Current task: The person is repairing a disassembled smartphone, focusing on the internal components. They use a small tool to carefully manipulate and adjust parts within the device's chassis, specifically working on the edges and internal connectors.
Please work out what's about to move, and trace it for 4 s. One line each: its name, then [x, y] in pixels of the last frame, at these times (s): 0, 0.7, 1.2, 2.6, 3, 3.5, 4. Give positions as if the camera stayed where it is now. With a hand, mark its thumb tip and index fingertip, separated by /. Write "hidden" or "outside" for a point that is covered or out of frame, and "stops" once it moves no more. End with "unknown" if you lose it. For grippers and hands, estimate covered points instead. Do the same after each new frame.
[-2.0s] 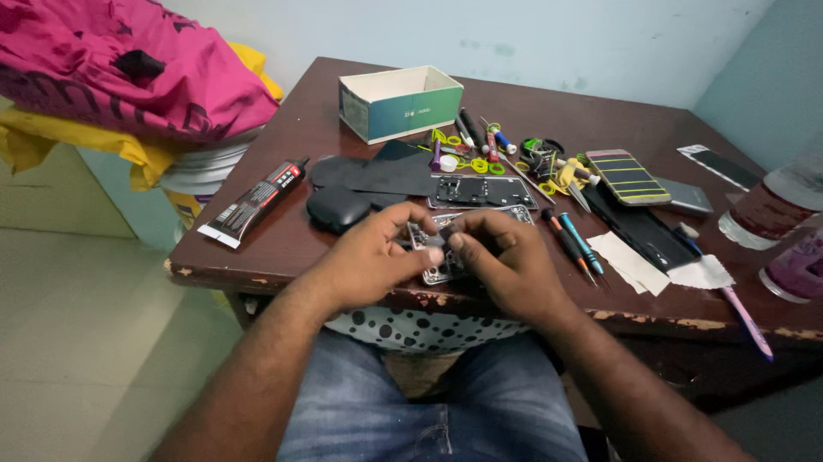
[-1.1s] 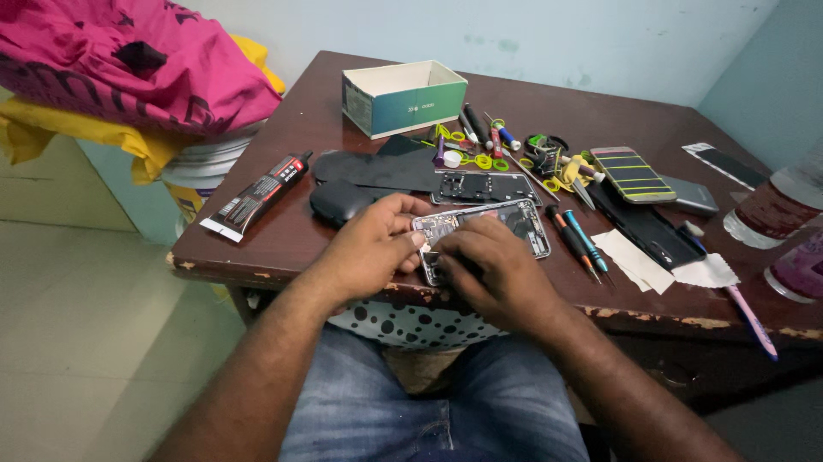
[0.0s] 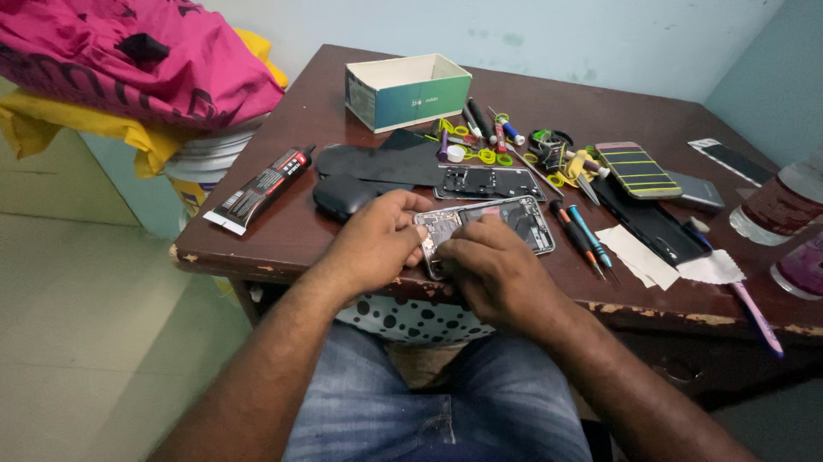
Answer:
small thin metal pry tool: hidden hidden hidden [451, 252] [483, 233] [519, 211] [553, 190]
right hand: [459, 272]/[441, 256] [451, 274]/[442, 256] [449, 271]/[442, 254] [462, 255]/[458, 242] [448, 268]/[445, 250] [452, 271]/[446, 253] [562, 190]/[552, 186]

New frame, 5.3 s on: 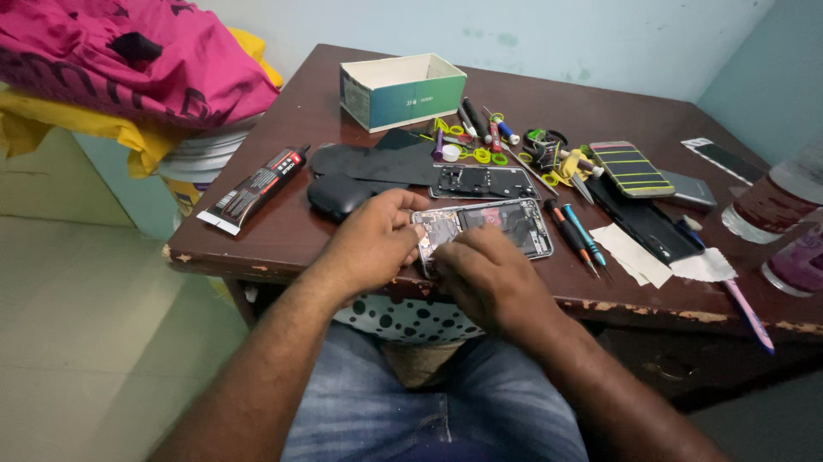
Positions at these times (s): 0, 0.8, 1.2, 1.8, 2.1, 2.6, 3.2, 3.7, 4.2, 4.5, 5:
opened smartphone chassis: [482, 235] [478, 239] [479, 234] [481, 212] [484, 217] [491, 217] [445, 327] [477, 345] [482, 358] [480, 363] [484, 370]
small thin metal pry tool: hidden [521, 193] [517, 195] [540, 188] [542, 188] [542, 192] [515, 312] [523, 285] [508, 307] [500, 306] [507, 321]
left hand: [420, 233]/[429, 210] [424, 234]/[434, 211] [421, 224]/[432, 199] [418, 210]/[418, 194] [417, 228]/[422, 193] [432, 256]/[427, 172] [364, 242]/[436, 194] [393, 257]/[490, 236] [419, 281]/[520, 264] [426, 287]/[523, 268] [437, 295]/[529, 284]
right hand: [442, 276]/[439, 253] [529, 201]/[523, 201] [521, 201]/[515, 196] [546, 197]/[530, 198] [546, 196]/[533, 192] [547, 190]/[529, 190] [543, 316]/[532, 305] [536, 294]/[540, 280] [517, 314]/[527, 313] [505, 323]/[512, 309] [506, 330]/[523, 322]

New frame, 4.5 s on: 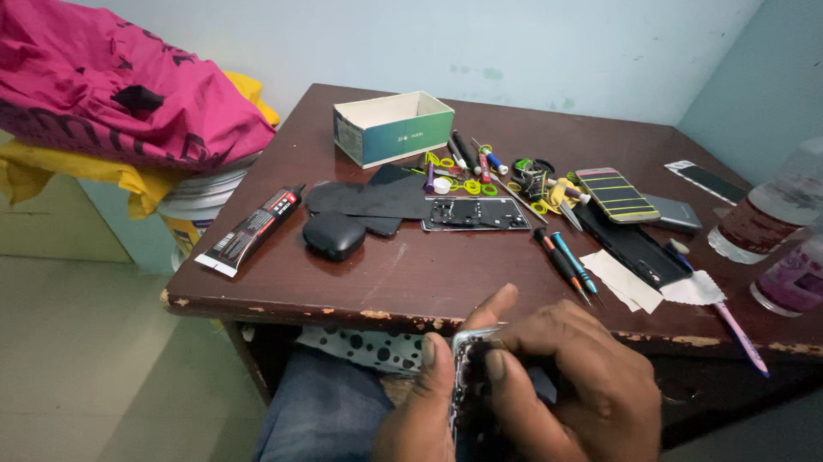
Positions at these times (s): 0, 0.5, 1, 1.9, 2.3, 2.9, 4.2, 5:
opened smartphone chassis: [473, 400] [478, 407] [485, 405] [487, 390] [490, 389] [492, 405] [487, 362] [475, 379]
small thin metal pry tool: [489, 343] [497, 358] [504, 357] [504, 366] [506, 358] [511, 349] [505, 315] [497, 317]
left hand: [417, 327]/[511, 302] [428, 334]/[518, 316] [444, 345]/[519, 314] [451, 354]/[504, 316] [456, 353]/[497, 311] [455, 353]/[499, 311] [461, 349]/[476, 332] [444, 338]/[480, 330]
right hand: [494, 360]/[501, 346] [496, 367]/[511, 359] [504, 364]/[516, 348] [503, 370]/[512, 354] [508, 365]/[516, 347] [514, 357]/[513, 347] [511, 370]/[501, 355] [485, 366]/[491, 335]

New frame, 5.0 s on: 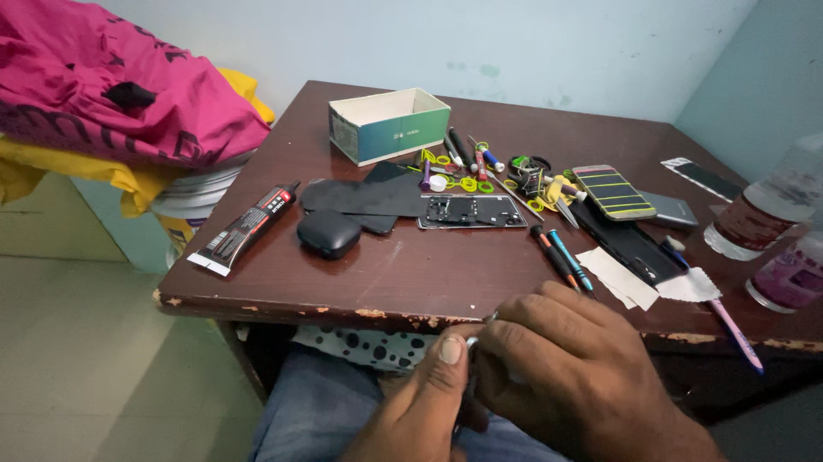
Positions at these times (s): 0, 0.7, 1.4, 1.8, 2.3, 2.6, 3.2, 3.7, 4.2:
opened smartphone chassis: [469, 379] [477, 414] [488, 416] [505, 426] [503, 424] [523, 437] [442, 347] [450, 359] [454, 363]
small thin metal pry tool: [490, 317] [484, 317] [498, 318] hidden hidden hidden [493, 267] [467, 266] [466, 273]
left hand: [438, 338]/[474, 330] [454, 344]/[498, 347] [454, 342]/[493, 363] [442, 343]/[484, 344] [461, 334]/[529, 346] [451, 362]/[522, 381] [404, 306]/[466, 316] [424, 320]/[479, 351] [429, 320]/[479, 350]
right hand: [478, 367]/[483, 335] [490, 364]/[476, 355] [512, 370]/[488, 353] [499, 365]/[497, 357] [494, 360]/[495, 358] [550, 285]/[536, 274] [502, 277]/[492, 267] [477, 269]/[471, 265] [470, 276]/[474, 277]

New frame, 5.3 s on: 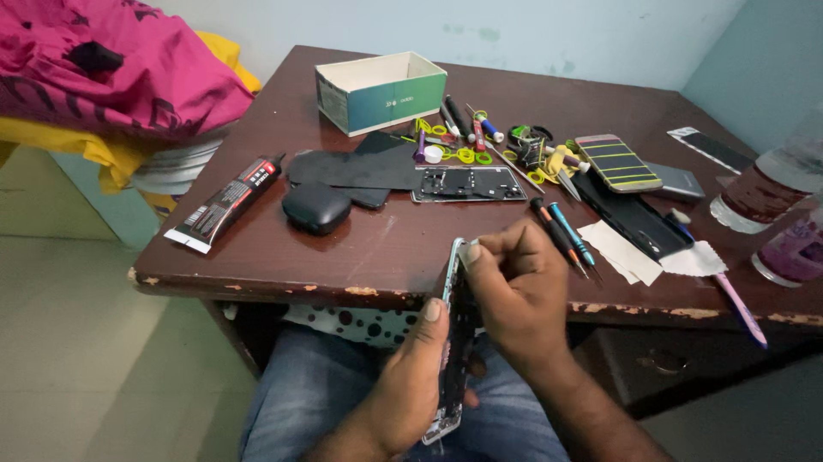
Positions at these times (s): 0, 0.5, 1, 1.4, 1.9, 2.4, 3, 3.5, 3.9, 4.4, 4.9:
small thin metal pry tool: [469, 248] [472, 251] [479, 250] [477, 253] [486, 252] [497, 256] [495, 271] [489, 275] [469, 261] [484, 245] [478, 248]
left hand: [431, 301]/[479, 318] [437, 304]/[472, 298] [441, 305]/[469, 288] [440, 306]/[472, 295] [439, 306]/[467, 292] [433, 298]/[475, 309] [433, 299]/[476, 298] [436, 299]/[475, 297] [441, 303]/[468, 279] [443, 302]/[466, 278] [438, 301]/[470, 288]
right hand: [474, 250]/[483, 254] [476, 254]/[486, 256] [484, 251]/[494, 255] [484, 253]/[492, 257] [493, 250]/[494, 247] [488, 262]/[487, 241] [481, 277]/[480, 258] [477, 282]/[474, 264] [473, 271]/[476, 256] [492, 254]/[492, 235] [482, 261]/[484, 243]

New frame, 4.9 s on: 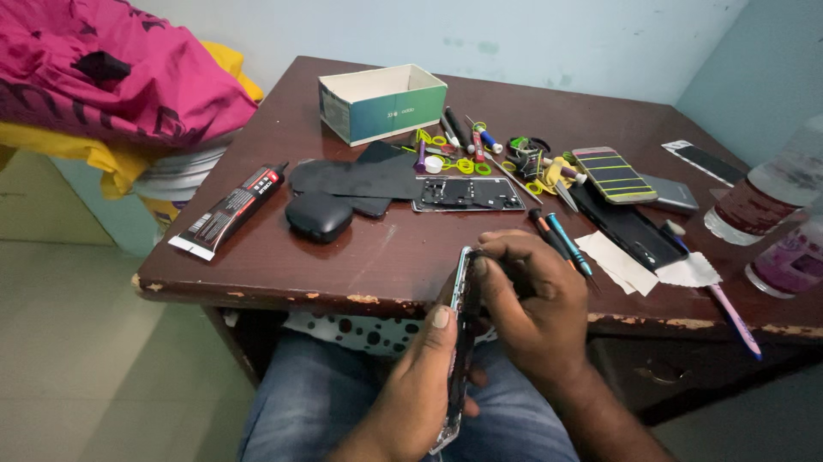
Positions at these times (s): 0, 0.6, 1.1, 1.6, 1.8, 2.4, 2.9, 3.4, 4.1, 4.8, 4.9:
left hand: [440, 308]/[471, 294] [444, 312]/[473, 294] [450, 310]/[471, 283] [444, 308]/[464, 277] [444, 311]/[466, 280] stops

